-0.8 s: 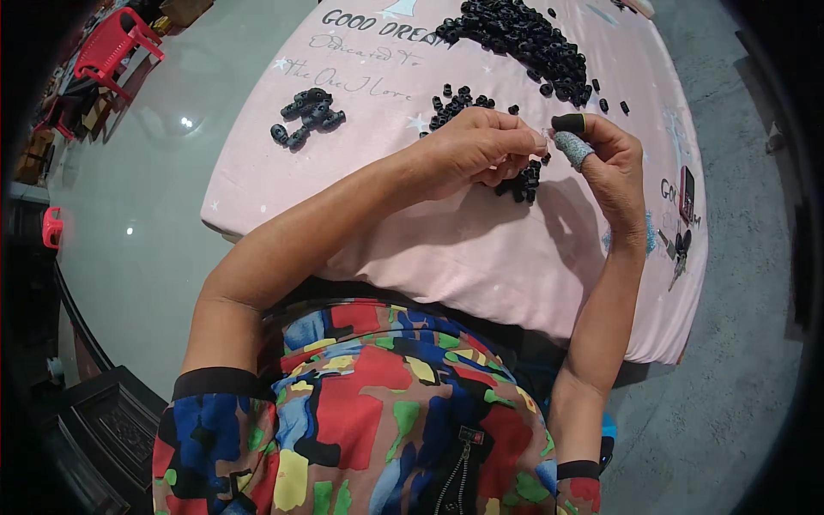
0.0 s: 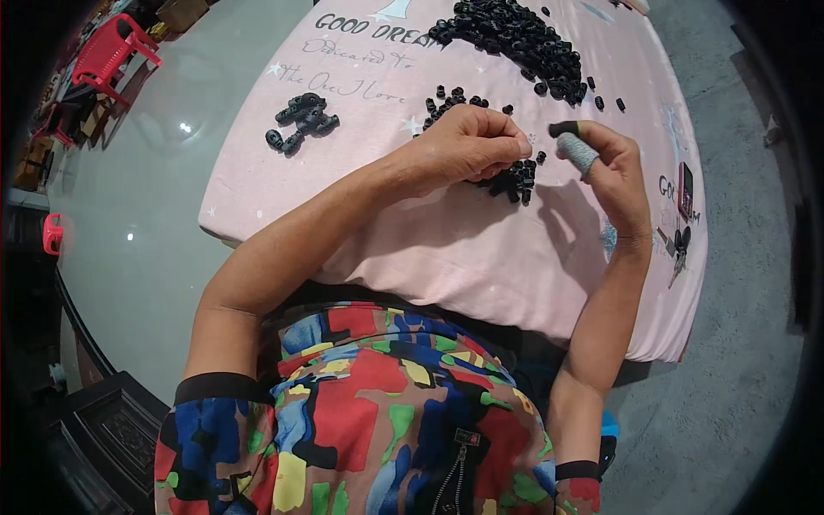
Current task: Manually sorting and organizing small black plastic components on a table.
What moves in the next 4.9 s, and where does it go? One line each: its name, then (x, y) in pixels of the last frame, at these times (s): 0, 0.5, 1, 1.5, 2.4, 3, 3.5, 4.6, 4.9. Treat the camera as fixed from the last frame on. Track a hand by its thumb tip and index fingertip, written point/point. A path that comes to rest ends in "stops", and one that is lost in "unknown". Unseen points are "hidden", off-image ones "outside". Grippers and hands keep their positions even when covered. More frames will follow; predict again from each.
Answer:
small black plastic cylinder: (541, 157) (541, 157) (541, 157) (541, 157) (541, 157) (538, 159) hidden (520, 133) (518, 134)
left hand: (531, 149)/(527, 160) (529, 140)/(533, 155) (522, 141)/(530, 125) (519, 145)/(521, 127) (514, 129)/(516, 120) (513, 141)/(516, 129) stops
right hand: (566, 144)/(553, 132) (553, 142)/(543, 134) (557, 130)/(552, 117) (543, 132)/(537, 118) (562, 147)/(556, 141) (557, 164)/(548, 153) (546, 136)/(537, 122) (537, 134)/(527, 124) (536, 136)/(526, 126)

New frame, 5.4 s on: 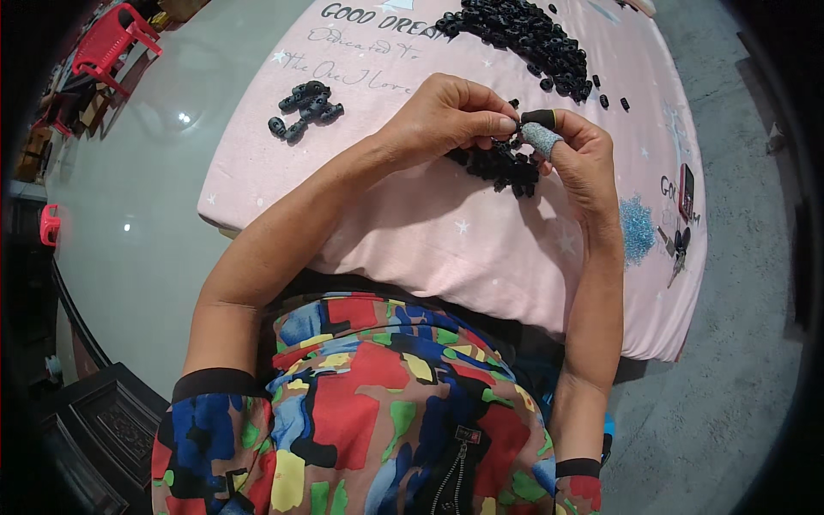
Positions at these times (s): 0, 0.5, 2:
right hand: (531, 129)/(527, 121) (523, 133)/(517, 128) (514, 138)/(523, 111)

